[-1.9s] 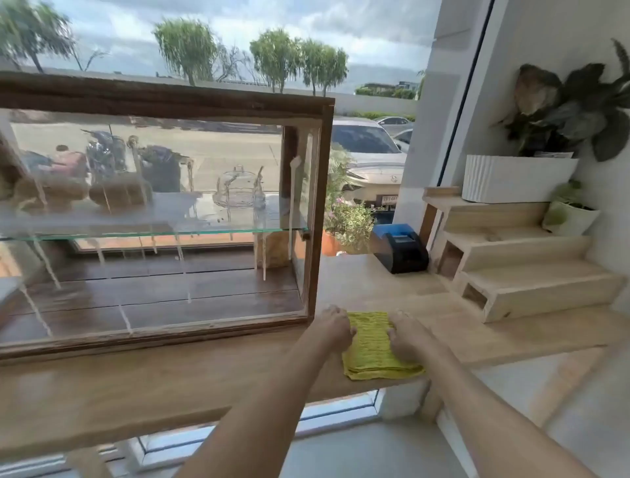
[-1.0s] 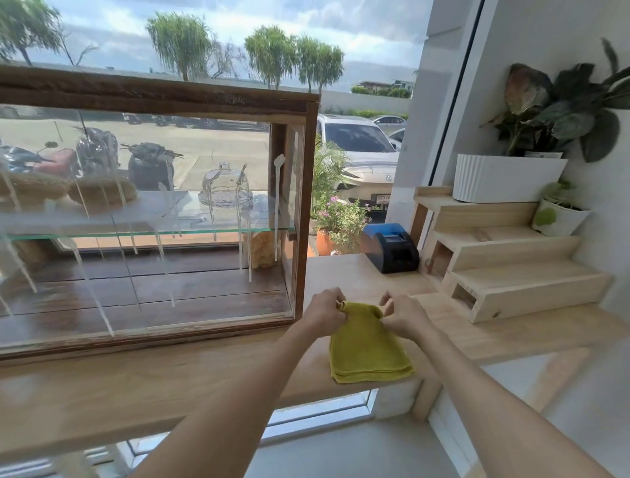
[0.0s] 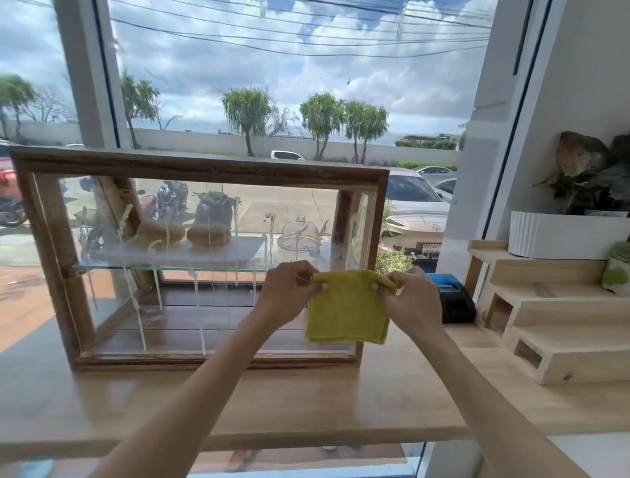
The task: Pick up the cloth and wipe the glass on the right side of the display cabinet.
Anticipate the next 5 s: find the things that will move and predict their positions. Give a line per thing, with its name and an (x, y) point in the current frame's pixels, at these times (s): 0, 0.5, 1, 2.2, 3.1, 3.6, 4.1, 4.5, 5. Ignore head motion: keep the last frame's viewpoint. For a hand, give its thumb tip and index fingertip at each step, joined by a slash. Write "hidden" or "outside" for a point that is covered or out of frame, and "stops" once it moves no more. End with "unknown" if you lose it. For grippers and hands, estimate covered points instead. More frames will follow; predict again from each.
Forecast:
yellow cleaning cloth: (346, 307) (331, 243) (337, 216) (339, 226) (329, 286) (323, 338) (353, 258) (343, 228) (333, 269)
left hand: (325, 284)/(321, 283) (312, 216)/(310, 210) (323, 206)/(316, 201) (317, 188)/(305, 154) (318, 185)/(300, 158) stops
right hand: (375, 280)/(378, 283) (365, 222)/(367, 220) (341, 225)/(361, 206) (329, 225)/(340, 197) (325, 294)/(311, 272) (317, 348)/(303, 328) (370, 258)/(372, 235) (342, 224)/(351, 200) (322, 274)/(325, 246)

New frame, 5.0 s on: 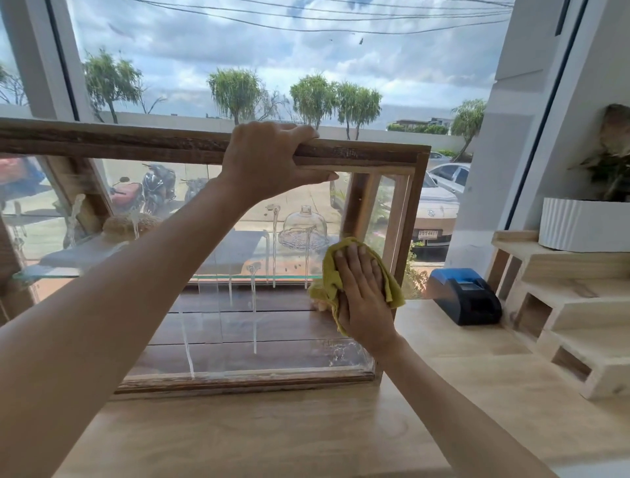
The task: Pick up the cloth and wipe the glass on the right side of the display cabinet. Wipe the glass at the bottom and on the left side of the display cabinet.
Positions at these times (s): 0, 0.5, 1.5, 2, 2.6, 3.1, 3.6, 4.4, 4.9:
yellow cleaning cloth: (354, 278) (338, 349) (355, 242) (322, 218) (302, 296) (307, 363) (312, 362) (326, 230) (270, 224)
left hand: (339, 169)/(312, 133) (339, 171)/(312, 135) (265, 169)/(239, 135) (265, 167)/(239, 132) (266, 166)/(242, 135) stops
right hand: (339, 283)/(343, 249) (336, 354)/(317, 333) (348, 237)/(369, 203) (307, 229)/(292, 192) (298, 308)/(269, 286) (311, 382)/(280, 356) (317, 348)/(307, 313) (307, 224)/(314, 188) (257, 234)/(237, 196)

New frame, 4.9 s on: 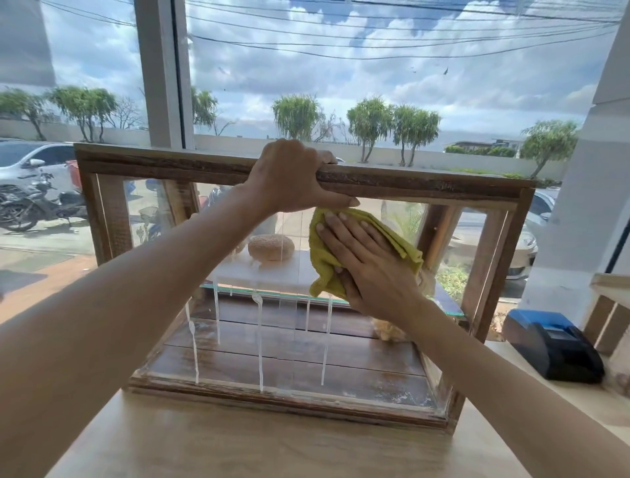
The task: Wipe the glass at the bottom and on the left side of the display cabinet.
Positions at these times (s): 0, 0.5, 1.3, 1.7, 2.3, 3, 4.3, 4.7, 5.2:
yellow cleaning cloth: (354, 250) (334, 247) (322, 372) (322, 394) (398, 321) (353, 292) (331, 390) (374, 292) (339, 391)
right hand: (340, 259)/(326, 221) (324, 257)/(301, 218) (321, 391)/(289, 361) (320, 394)/(294, 385) (412, 324)/(427, 297) (327, 298)/(331, 259) (327, 394)/(306, 378) (375, 296)/(347, 269) (334, 397)/(312, 381)

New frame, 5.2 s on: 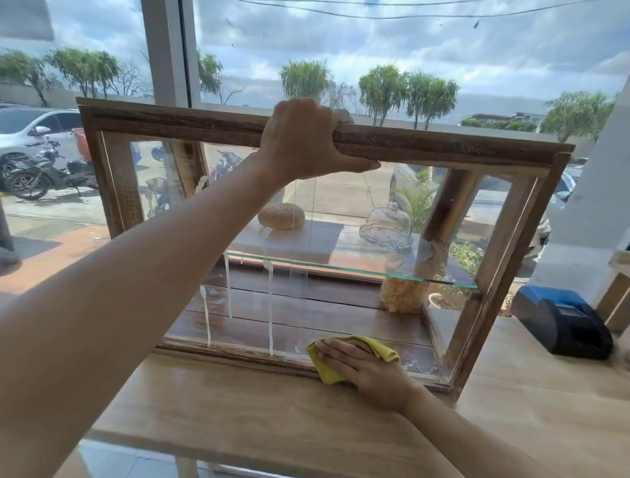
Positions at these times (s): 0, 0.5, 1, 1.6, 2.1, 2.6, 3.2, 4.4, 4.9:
yellow cleaning cloth: (346, 358) (344, 222) (316, 290) (326, 355) (411, 371) (471, 392) (486, 239) (418, 365) (465, 254)
right hand: (342, 364)/(320, 348) (349, 229)/(319, 203) (328, 301)/(293, 276) (331, 363)/(309, 352) (410, 377)/(383, 361) (472, 395)/(438, 373) (476, 248)/(483, 203) (422, 369)/(411, 320) (461, 250)/(498, 222)

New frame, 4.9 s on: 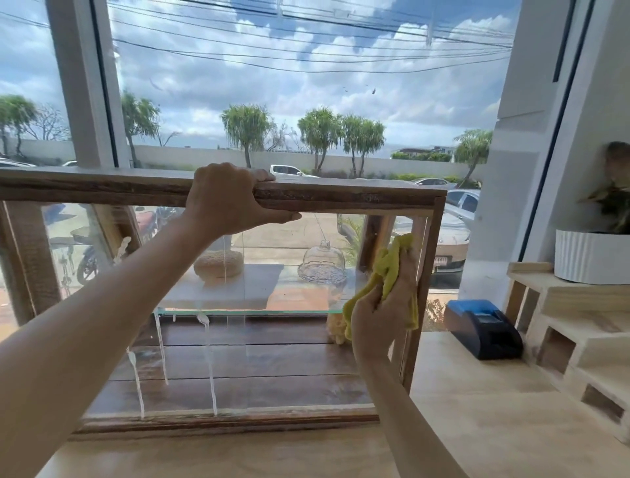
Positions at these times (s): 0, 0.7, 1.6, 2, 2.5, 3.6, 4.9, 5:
yellow cleaning cloth: (385, 284) (347, 259) (256, 306) (268, 387) (311, 402) (420, 411) (399, 433) (399, 433)
left hand: (301, 215)/(273, 178) (295, 209)/(277, 172) (305, 211)/(280, 180) (317, 211)/(285, 186) (315, 214)/(284, 183) stops
right hand: (381, 281)/(406, 253) (325, 254)/(346, 221) (250, 319)/(230, 288) (278, 401)/(241, 380) (310, 412)/(282, 399) (408, 422)/(390, 399) (394, 461)/(396, 424) (392, 457)/(396, 423)

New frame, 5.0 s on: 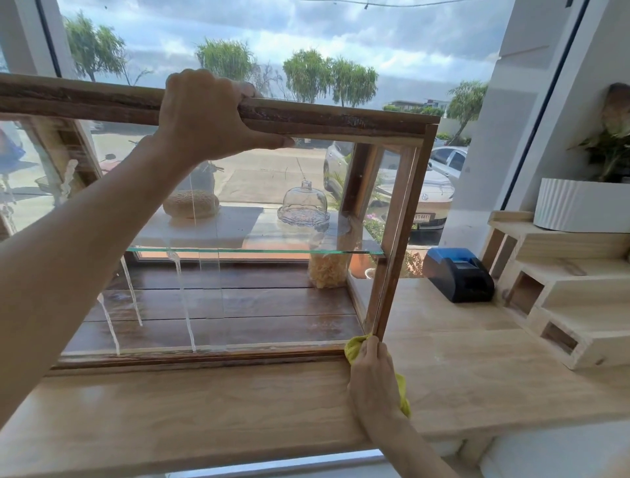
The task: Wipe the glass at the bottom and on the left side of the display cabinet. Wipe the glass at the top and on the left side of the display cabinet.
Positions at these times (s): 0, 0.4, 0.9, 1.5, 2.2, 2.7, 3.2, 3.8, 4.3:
yellow cleaning cloth: (373, 366) (368, 366) (268, 342) (293, 351) (390, 361) (376, 365) (275, 344) (213, 248) (187, 187)
left hand: (296, 141)/(256, 99) (296, 140)/(259, 95) (296, 138)/(259, 98) (293, 139)/(256, 100) (297, 139)/(258, 101) (294, 139)/(258, 102) (248, 135)/(230, 96) (93, 122)/(97, 76) (52, 118)/(58, 76)
right hand: (365, 386)/(370, 357) (351, 362)/(354, 350) (280, 354)/(261, 329) (295, 366)/(266, 348) (393, 396)/(374, 359) (368, 357)/(355, 334) (269, 315)/(275, 317) (222, 250)/(213, 254) (176, 191)/(195, 153)

